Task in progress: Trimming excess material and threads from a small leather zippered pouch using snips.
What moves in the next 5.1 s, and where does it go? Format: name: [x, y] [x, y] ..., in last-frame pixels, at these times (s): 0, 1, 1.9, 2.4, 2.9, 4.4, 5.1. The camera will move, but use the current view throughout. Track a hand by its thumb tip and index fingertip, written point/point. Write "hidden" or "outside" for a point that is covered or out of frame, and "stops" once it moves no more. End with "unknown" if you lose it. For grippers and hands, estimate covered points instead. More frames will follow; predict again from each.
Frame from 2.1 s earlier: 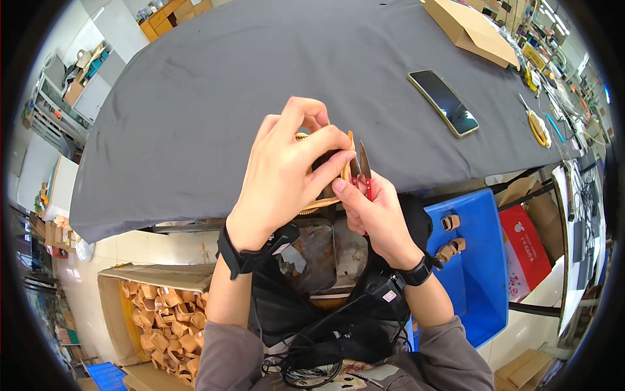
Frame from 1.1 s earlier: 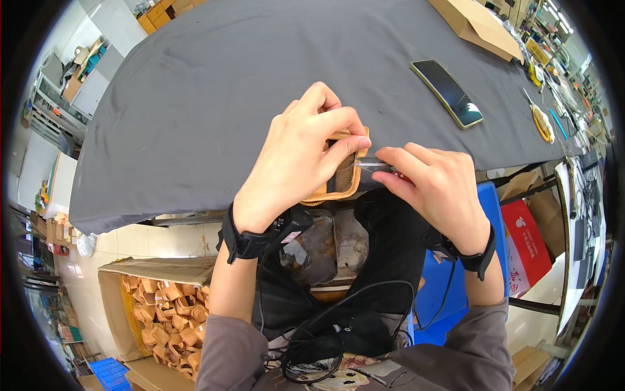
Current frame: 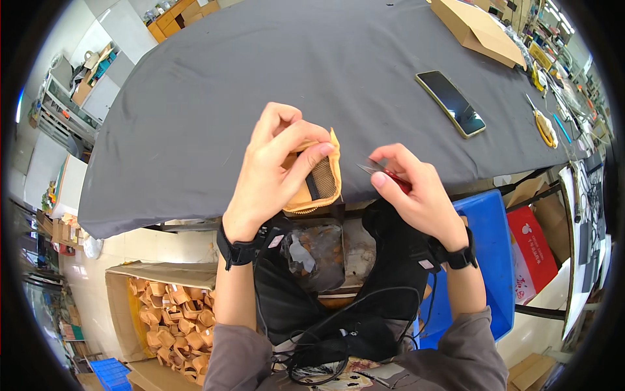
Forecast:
small tan zippered pouch: [314, 174] [297, 180] [299, 180] [289, 172] [274, 172] [294, 182] [295, 211]
red-handled thread snips: [389, 176] [357, 166] [356, 167] [358, 161] [347, 153] [356, 198] [352, 203]
left hand: [327, 147]/[322, 140] [323, 154]/[321, 144] [330, 155]/[328, 146] [271, 159]/[271, 156] [275, 230]/[232, 180] [290, 195]/[266, 165] [305, 236]/[249, 199]
right hand: [372, 177]/[379, 162] [335, 172]/[344, 156] [338, 172]/[350, 162] [336, 166]/[332, 139] [317, 165]/[319, 168] [348, 207]/[363, 193] [345, 186]/[321, 195]

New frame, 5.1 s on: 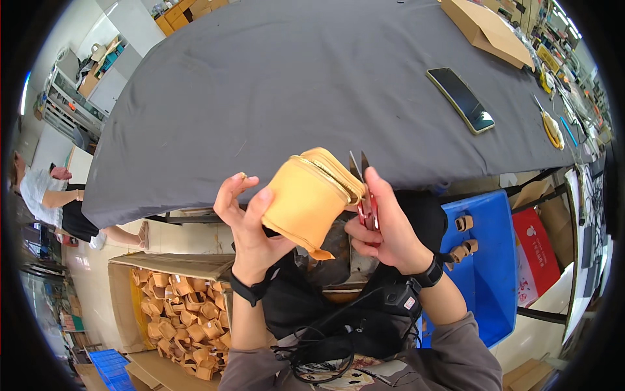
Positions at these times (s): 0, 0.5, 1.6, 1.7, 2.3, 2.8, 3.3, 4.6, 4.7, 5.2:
small tan zippered pouch: [308, 199] [305, 193] [321, 194] [321, 195] [319, 195] [321, 197] [322, 198] [318, 198] stops
red-handled thread snips: [365, 194] [361, 199] [379, 215] [378, 215] [383, 213] [379, 214] stops
left hand: [316, 225]/[263, 184] [300, 199]/[276, 160] [308, 193]/[301, 158] [307, 193]/[300, 158] [305, 195]/[296, 161] [309, 197]/[302, 163] [308, 199]/[302, 164] [301, 199]/[293, 165] stops
right hand: [359, 175]/[334, 184] [326, 211]/[328, 178] [370, 223]/[382, 205] [370, 224]/[382, 206] [373, 223]/[383, 204] [373, 222]/[384, 208] [373, 221]/[384, 206] [372, 223]/[384, 209] stops

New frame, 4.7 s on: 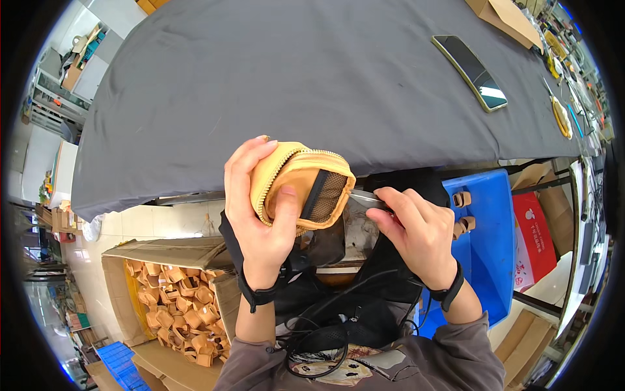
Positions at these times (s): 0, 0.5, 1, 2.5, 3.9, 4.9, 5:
small tan zippered pouch: [302, 186] [303, 186] [301, 186] [302, 186] [299, 186] [318, 210] [315, 215]
red-handled thread snips: [374, 200] [375, 201] [372, 201] [373, 198] [410, 180] [361, 170] [353, 181]
left hand: [283, 186]/[271, 146] [283, 191]/[272, 150] [282, 191]/[268, 149] [282, 191]/[271, 150] [280, 188]/[267, 147] [297, 223]/[268, 203] [292, 214]/[263, 184]
right hand: [368, 212]/[383, 195] [370, 215]/[384, 194] [365, 216]/[379, 193] [370, 207]/[383, 190] [390, 189]/[399, 167] [320, 187]/[332, 140] [313, 191]/[316, 153]

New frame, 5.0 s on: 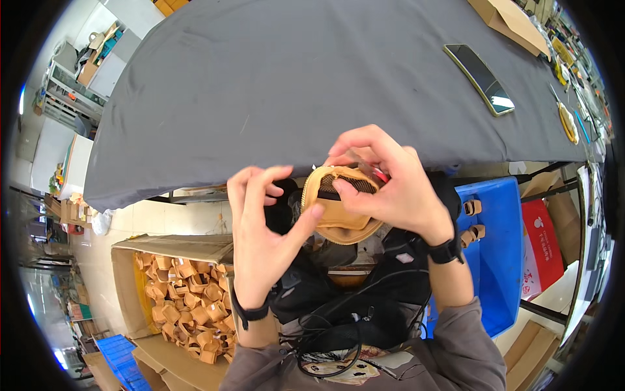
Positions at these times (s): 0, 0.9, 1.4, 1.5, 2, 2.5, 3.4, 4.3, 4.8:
small tan zippered pouch: [341, 203] [335, 152] [342, 140] [341, 138] [352, 136] [360, 112] [367, 127] [375, 143] [380, 149]
red-handled thread snips: [376, 173] [380, 123] [347, 149] [346, 151] [344, 153] [370, 146] [381, 161] [398, 174] [389, 188]
left hand: [317, 204]/[291, 175] [289, 139]/[290, 133] [297, 144]/[300, 137] [297, 144]/[302, 136] [298, 155]/[307, 147] [341, 159]/[334, 157] [340, 174]/[353, 153] [343, 189]/[362, 169] [338, 194]/[359, 174]
right hand: [340, 181]/[344, 146] [352, 127]/[366, 111] [333, 163]/[349, 128] [333, 167]/[348, 136] [340, 165]/[348, 137] [358, 164]/[364, 113] [381, 184]/[379, 137] [395, 200]/[397, 156] [396, 205]/[394, 167]

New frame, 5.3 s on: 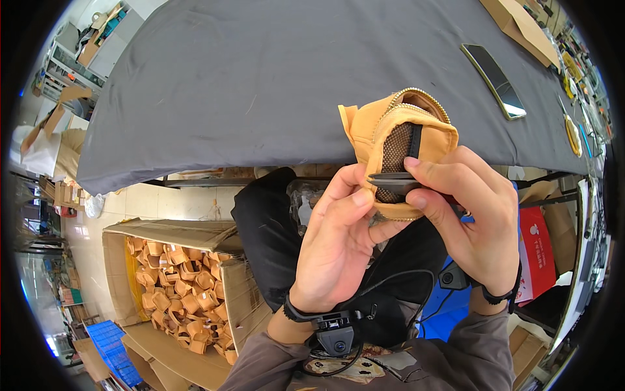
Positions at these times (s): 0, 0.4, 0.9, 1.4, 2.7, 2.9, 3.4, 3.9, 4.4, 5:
small tan zippered pouch: [401, 145] [401, 144] [359, 139] [360, 123] [355, 119] [361, 117] [360, 126] [362, 128] [362, 129] [365, 124]
red-handled thread snips: [404, 183] [443, 173] [434, 149] [425, 143] [424, 126] [422, 127] [405, 168] [394, 168] [389, 174] [377, 169]
left hand: [356, 185]/[377, 168] [354, 177]/[376, 160] [349, 200]/[346, 188] [352, 157]/[330, 129] [344, 144]/[346, 115] [364, 140]/[366, 113] [365, 124]/[354, 112] [369, 126]/[357, 112] [376, 120]/[360, 108] [374, 117]/[363, 105]
right hand: [415, 198]/[417, 167] [424, 192]/[433, 147] [437, 129]/[404, 119] [384, 141]/[391, 114] [385, 132]/[386, 94] [389, 130]/[393, 97] [392, 181]/[407, 166] [377, 176]/[395, 171] [374, 183]/[391, 183] [362, 170]/[377, 182]

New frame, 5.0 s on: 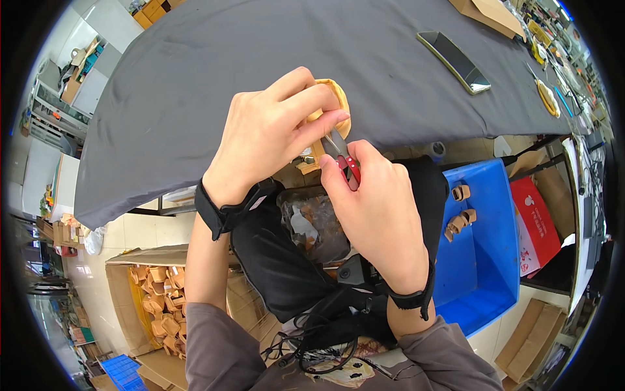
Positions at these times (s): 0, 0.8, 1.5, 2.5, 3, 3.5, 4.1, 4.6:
small tan zippered pouch: [325, 122] [314, 119] [283, 141] [272, 176] [270, 180] [275, 176] [315, 171] [278, 160]
red-handled thread snips: [343, 159] [405, 116] [379, 134] [343, 218] [347, 221] [375, 201] [405, 175] [349, 173]
left hand: [333, 115]/[321, 106] [284, 138]/[271, 140] [305, 221]/[294, 182] [273, 200]/[270, 164] [275, 206]/[272, 170] [270, 191]/[278, 166] [297, 233]/[285, 162] [282, 172]/[255, 150]
right hand: [328, 163]/[346, 172] [366, 126]/[387, 119] [333, 150]/[344, 147] [325, 239]/[333, 201] [333, 239]/[339, 208] [345, 224]/[358, 188] [358, 185]/[378, 187] [330, 191]/[347, 164]

